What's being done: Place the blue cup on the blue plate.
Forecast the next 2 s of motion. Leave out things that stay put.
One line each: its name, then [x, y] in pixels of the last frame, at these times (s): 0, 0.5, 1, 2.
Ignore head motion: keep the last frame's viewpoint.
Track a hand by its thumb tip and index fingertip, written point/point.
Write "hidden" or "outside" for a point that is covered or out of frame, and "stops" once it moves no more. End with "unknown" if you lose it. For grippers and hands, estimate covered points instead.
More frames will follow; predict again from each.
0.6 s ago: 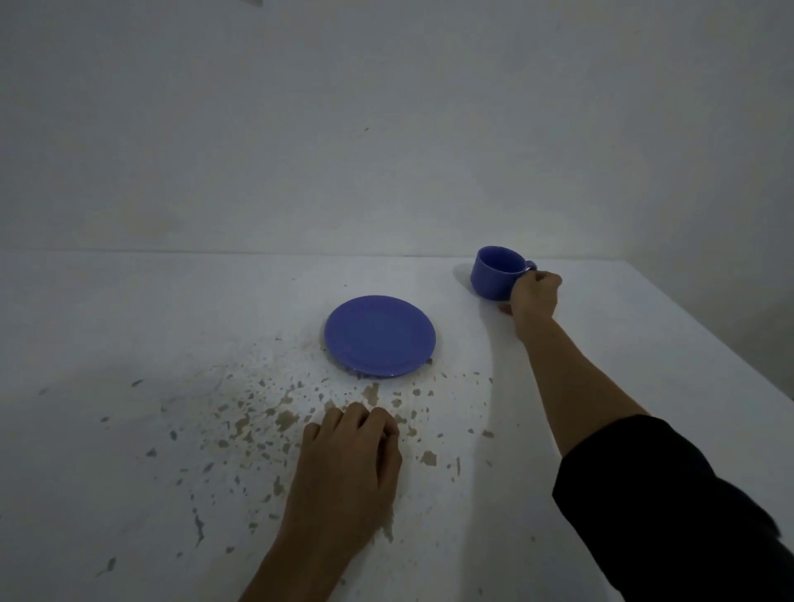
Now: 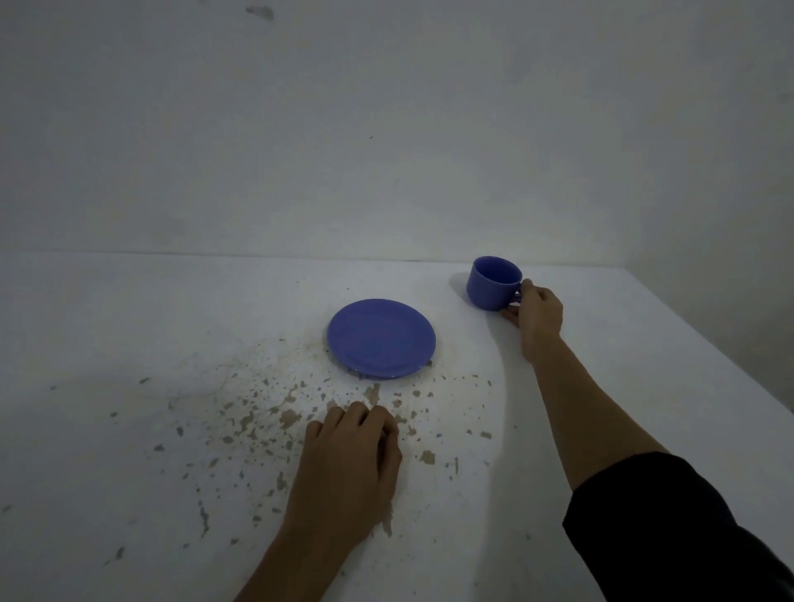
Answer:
blue cup: [494, 283] [444, 297] [382, 323] [384, 323]
right hand: [528, 288]/[521, 291] [482, 309]/[475, 310] [427, 319]/[422, 316] [426, 374]/[418, 380]

